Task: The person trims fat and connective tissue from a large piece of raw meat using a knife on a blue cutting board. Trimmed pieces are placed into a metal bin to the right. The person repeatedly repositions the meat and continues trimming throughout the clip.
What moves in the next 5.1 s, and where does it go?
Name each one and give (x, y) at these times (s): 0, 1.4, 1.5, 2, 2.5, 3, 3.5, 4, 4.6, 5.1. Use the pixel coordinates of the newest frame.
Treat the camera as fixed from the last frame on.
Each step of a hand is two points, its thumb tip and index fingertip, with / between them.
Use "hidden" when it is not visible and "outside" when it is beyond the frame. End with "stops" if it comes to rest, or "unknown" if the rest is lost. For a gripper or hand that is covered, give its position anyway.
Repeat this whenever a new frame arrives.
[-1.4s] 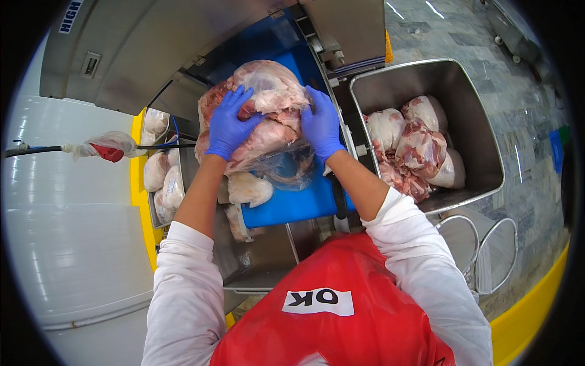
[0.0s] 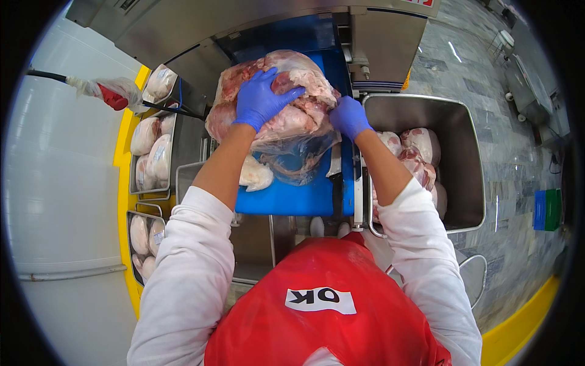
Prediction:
clear plastic wrap: (297, 157) (297, 160) (299, 160) (307, 161) (305, 160) (309, 161) (299, 161) stops
left hand: (302, 92)/(279, 74) (290, 118)/(286, 86) (290, 118)/(286, 86) (311, 128)/(288, 83) (300, 111)/(299, 97) (293, 88)/(292, 84) (289, 76)/(287, 76) (287, 67)/(284, 66) (287, 67)/(283, 69) (290, 76)/(287, 78)
right hand: (329, 112)/(335, 109) (335, 115)/(333, 106) (343, 112)/(341, 109) (292, 97)/(300, 96) (304, 104)/(308, 96) (316, 91)/(315, 73) (321, 116)/(323, 107) (324, 118)/(325, 116) (330, 112)/(330, 90) (328, 116)/(319, 91)

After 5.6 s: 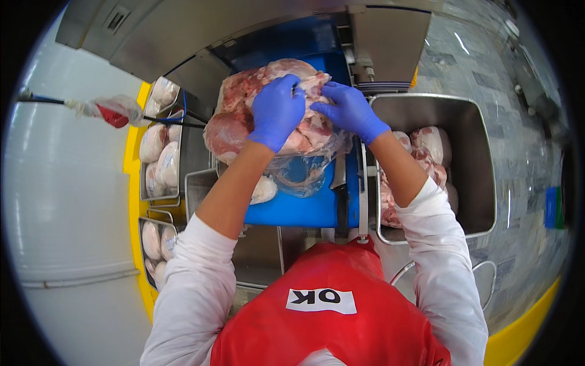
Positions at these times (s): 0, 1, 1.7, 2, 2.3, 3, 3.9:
large piece of raw meat: (271, 110) (272, 109) (267, 113) (267, 114) (268, 113) (279, 117) (278, 117)
left hand: (300, 89)/(293, 80) (300, 106)/(285, 90) (306, 104)/(289, 84) (304, 98)/(286, 83) (304, 96)/(281, 79) (292, 117)/(276, 97) (286, 188)/(280, 172)
right hand: (314, 107)/(318, 94) (312, 113)/(324, 112) (329, 113)/(334, 110) (329, 116)/(333, 112) (327, 118)/(330, 114) (313, 149)/(318, 147) (323, 148)/(324, 140)

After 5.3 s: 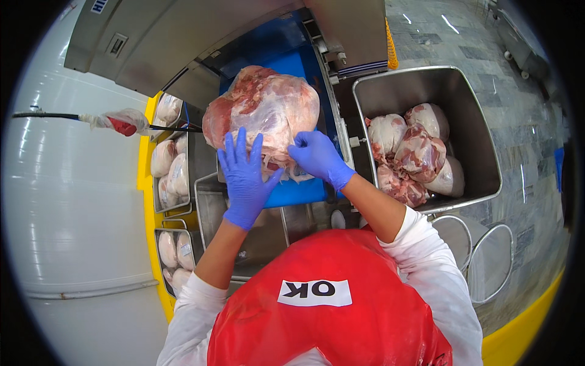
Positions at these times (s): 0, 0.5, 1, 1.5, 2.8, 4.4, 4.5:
clear plastic wrap: (289, 167) (299, 160) (304, 153) (294, 162) (293, 159) (281, 157) (281, 157)
black-handled knife: (331, 191) (331, 191) (331, 191) (331, 191) (331, 191) (339, 150) (339, 149)
left hand: (279, 167)/(259, 134) (285, 141)/(268, 118) (275, 148)/(257, 125) (253, 155)/(234, 131) (262, 162)/(235, 132) (279, 111)/(265, 91) (279, 113)/(265, 91)
right hand: (291, 148)/(297, 153) (288, 103)/(297, 97) (333, 85)/(336, 84) (303, 100)/(307, 84) (295, 124)/(293, 112) (375, 181)/(371, 158) (375, 178)/(371, 156)

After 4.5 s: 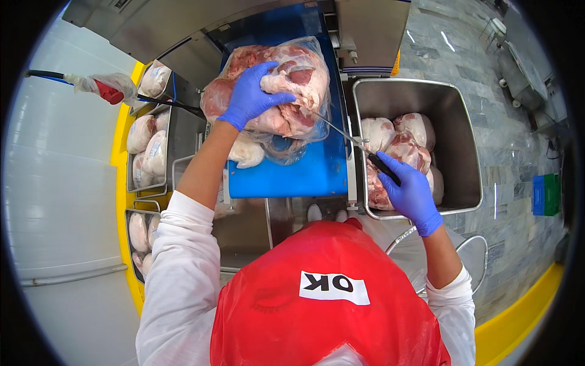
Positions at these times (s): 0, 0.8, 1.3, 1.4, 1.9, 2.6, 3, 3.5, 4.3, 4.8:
large piece of raw meat: (269, 91) (265, 85) (268, 83) (268, 81) (267, 83) (265, 80) (262, 81) (262, 82) (263, 82) (267, 91)
black-handled knife: (352, 142) (344, 142) (303, 150) (301, 147) (350, 123) (302, 138) (298, 138) (312, 157) stops
left hand: (292, 96)/(279, 71) (297, 75)/(284, 70) (284, 63)/(276, 61) (284, 61)/(277, 60) (290, 63)/(278, 61) (285, 54)/(272, 54) (285, 53)/(270, 54) (289, 56)/(271, 58) (284, 70)/(273, 67) (270, 88)/(264, 81)
right hand: (382, 175)/(380, 153) (362, 172)/(362, 153) (297, 180)/(311, 160) (293, 179)/(306, 159) (364, 144)/(356, 130) (295, 163)/(307, 145) (285, 161)/(302, 144) (304, 184)/(320, 163) (309, 104)/(318, 105) (324, 153)/(321, 163)

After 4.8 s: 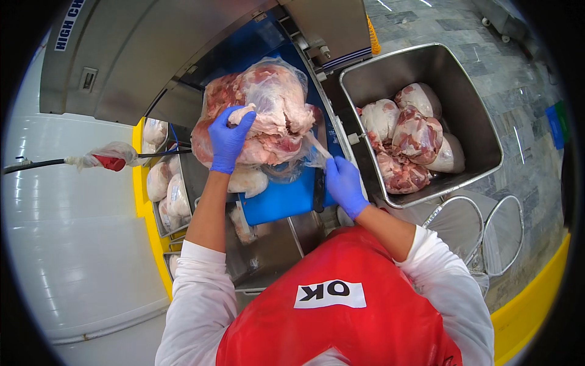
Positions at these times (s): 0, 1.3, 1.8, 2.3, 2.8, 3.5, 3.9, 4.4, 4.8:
clear plastic wrap: (292, 163) (288, 174) (284, 173) (277, 174) (268, 178) (269, 174) (276, 170) (291, 169) (288, 176)
left hand: (252, 114)/(245, 109) (270, 173)/(271, 178) (259, 148)/(262, 149) (246, 174)/(238, 171) (229, 158)/(232, 160) (204, 135)/(207, 139) (212, 126)/(214, 126) (204, 130)/(203, 129) (261, 171)/(261, 164)
right hand: (328, 160)/(329, 169) (318, 208)/(322, 206) (308, 200)/(306, 194) (326, 173)/(319, 166) (303, 183)/(302, 180) (304, 178)/(304, 176) (316, 168)/(318, 168) (322, 190)/(327, 189) (304, 195)/(311, 198)

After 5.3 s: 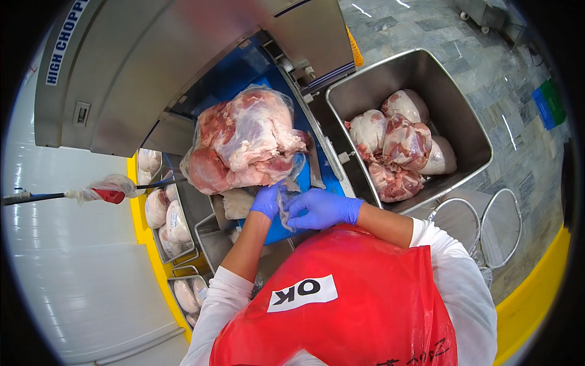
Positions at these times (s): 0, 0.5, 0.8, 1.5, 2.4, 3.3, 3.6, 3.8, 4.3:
large piece of raw meat: (245, 142) (245, 142) (241, 143) (249, 152) (247, 158) (242, 157) (245, 155) (249, 154) (251, 154)
clear plastic wrap: (288, 192) (279, 200) (282, 191) (276, 208) (278, 216) (270, 214) (265, 217) (257, 221) (257, 221)
left hand: (281, 174)/(280, 171) (268, 194)/(270, 196) (272, 209)/(266, 205) (269, 214)/(239, 201) (270, 207)/(218, 191) (252, 210)/(211, 189) (238, 210)/(203, 188) (229, 209)/(196, 190) (228, 212)/(195, 199)
right hand: (292, 224)/(293, 222) (296, 172)/(296, 171) (282, 119)/(283, 113) (287, 107)/(284, 100) (294, 140)/(293, 149) (283, 116)/(281, 120) (282, 136)/(281, 140) (277, 159)/(281, 150) (286, 146)/(287, 149)

